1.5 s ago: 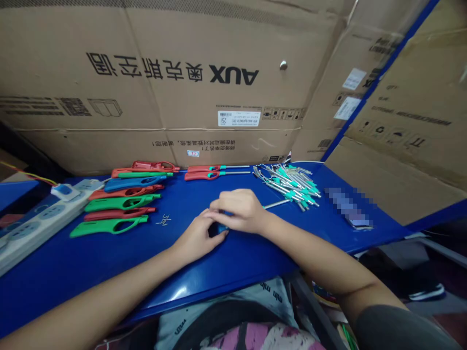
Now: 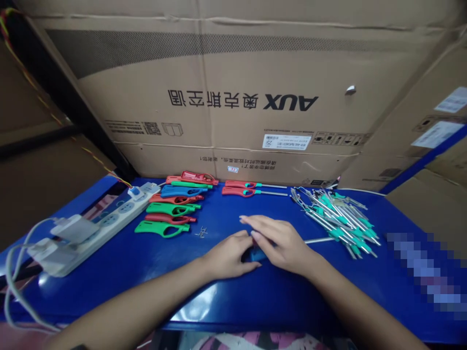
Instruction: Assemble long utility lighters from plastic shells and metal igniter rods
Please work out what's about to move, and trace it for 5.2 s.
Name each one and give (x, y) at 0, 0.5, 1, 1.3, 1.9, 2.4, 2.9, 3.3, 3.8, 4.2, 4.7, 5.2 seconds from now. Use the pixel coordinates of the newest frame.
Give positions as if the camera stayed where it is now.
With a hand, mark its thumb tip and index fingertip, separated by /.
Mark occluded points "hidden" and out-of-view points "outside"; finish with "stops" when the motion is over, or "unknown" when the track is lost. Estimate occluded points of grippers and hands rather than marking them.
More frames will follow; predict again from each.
assembled blue utility lighter: (260, 252) (264, 251) (260, 252) (261, 253) (260, 252) (264, 249) (259, 254) (259, 215) (251, 199) stops
small red screwdriver: hidden (257, 235) (253, 235) (254, 235) (257, 236) (259, 237) (291, 218) (309, 208) (311, 206) (306, 206) (304, 209) (305, 210)
left hand: (260, 267)/(264, 247) (260, 266)/(265, 248) (259, 266)/(261, 252) (260, 266)/(264, 254) (261, 261)/(265, 255) (261, 263)/(264, 252) (260, 262)/(263, 257) (234, 213)/(245, 205) (231, 201)/(237, 193) (227, 202)/(230, 196) (229, 202)/(226, 187) (230, 201)/(226, 188)
right hand: (255, 237)/(241, 224) (262, 237)/(245, 229) (258, 237)/(242, 224) (256, 243)/(253, 239) (252, 247)/(249, 243) (261, 238)/(245, 229) (260, 250)/(243, 250) (313, 200)/(313, 198) (306, 205)/(304, 204) (307, 206)/(303, 207) (306, 212)/(302, 211) (305, 215)/(301, 214)

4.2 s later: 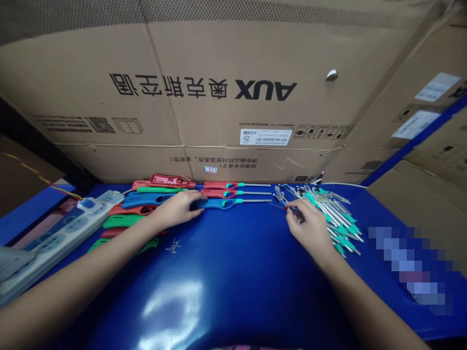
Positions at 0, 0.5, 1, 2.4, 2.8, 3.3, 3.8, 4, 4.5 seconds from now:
blue shell cover half: (142, 201) (142, 201) (142, 201) hidden (228, 239) (235, 241) (236, 239) (238, 234) (239, 234)
blue shell base half: hidden hidden hidden hidden (228, 241) (236, 243) (237, 241) (238, 239) (243, 258)
left hand: (203, 209)/(208, 201) (207, 208)/(203, 191) (208, 207)/(203, 192) (159, 193)/(155, 196) (238, 245)/(237, 246) (225, 249)/(229, 233) (225, 245)/(230, 230) (226, 244)/(230, 229) (223, 241)/(227, 223)
right hand: (289, 209)/(285, 209) (289, 214)/(285, 213) (289, 216)/(285, 215) (281, 212)/(277, 209) (256, 252)/(247, 237) (262, 248)/(258, 244) (260, 244)/(259, 243) (260, 238)/(260, 239) (261, 247)/(267, 253)

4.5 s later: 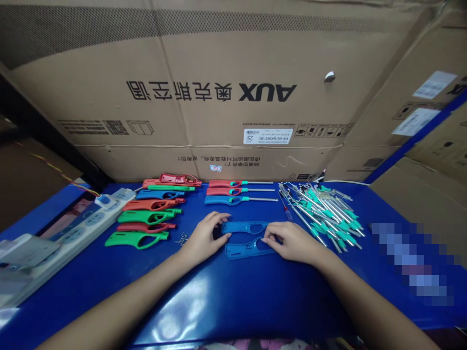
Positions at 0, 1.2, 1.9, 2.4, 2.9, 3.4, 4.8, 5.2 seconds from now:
blue shell cover half: (244, 227) (235, 219) stops
blue shell base half: (247, 250) (244, 233) (240, 232) (239, 233) stops
metal igniter rod with wires: hidden (309, 211) (292, 204) (265, 226) (267, 234) stops
left hand: (229, 233)/(232, 217) (232, 242)/(233, 232) (227, 240)/(229, 232) (229, 233)/(232, 208) (231, 229)/(232, 228) stops
right hand: (265, 239)/(270, 245) (301, 215)/(303, 216) (289, 207)/(291, 206) (264, 229)/(262, 228) (265, 237)/(262, 232) (268, 234)/(264, 234) (268, 235)/(268, 235) (268, 232)/(268, 235)

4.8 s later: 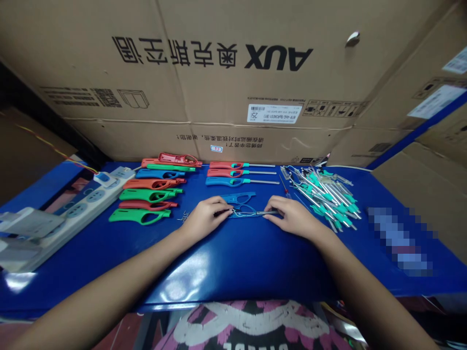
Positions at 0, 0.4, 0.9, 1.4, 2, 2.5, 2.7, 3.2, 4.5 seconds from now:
left hand: (232, 212)/(235, 209) (232, 212)/(235, 209) (231, 211)/(235, 210) (231, 210)/(236, 209) (232, 213)/(235, 210) (231, 219)/(236, 213) (231, 220)/(233, 216) (233, 221)/(238, 210) (233, 223)/(243, 218)
right hand: (267, 215)/(267, 215) (267, 213)/(267, 215) (261, 214)/(264, 213) (250, 217)/(251, 214) (255, 215)/(255, 215) (256, 217)/(255, 218) (257, 216)/(256, 218) (258, 220)/(254, 219) (254, 221)/(249, 219)

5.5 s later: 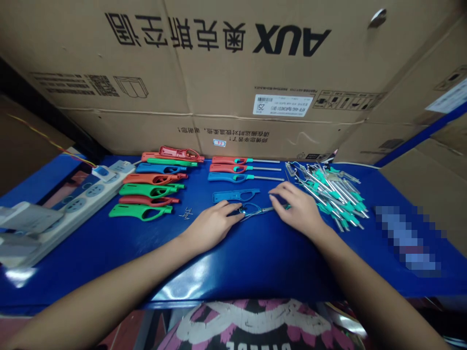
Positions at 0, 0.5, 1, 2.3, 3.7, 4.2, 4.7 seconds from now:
metal igniter rod with wires: (268, 209) (272, 208) (272, 215) (275, 217) stops
small green plastic trigger: hidden hidden hidden hidden (328, 182) (260, 206) (253, 212)
left hand: (235, 220)/(244, 216) (236, 218)/(243, 212) (236, 219)/(245, 207) (238, 221)/(247, 211) (236, 221)/(248, 215) (249, 221)/(251, 207) (245, 216)/(246, 215)
right hand: (274, 197)/(268, 194) (295, 189)/(293, 188) (260, 216)/(251, 208) (256, 221)/(249, 208) (317, 178)/(317, 178) (263, 204)/(265, 202) (256, 213)/(261, 213)

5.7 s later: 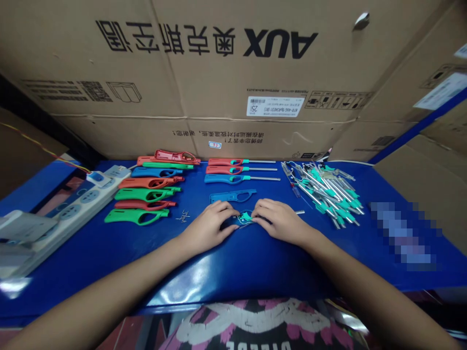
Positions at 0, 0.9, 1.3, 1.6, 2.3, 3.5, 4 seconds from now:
left hand: (237, 227)/(241, 217) (237, 228)/(241, 218) (237, 228)/(241, 218) (237, 227)/(240, 218) (235, 227)/(251, 220) (233, 224)/(251, 215) (236, 223)/(247, 209)
right hand: (253, 218)/(253, 220) (255, 220)/(253, 223) (255, 220)/(254, 224) (254, 223)/(253, 225) (284, 190)/(275, 184) (314, 182)/(313, 180) (325, 176)/(323, 171)

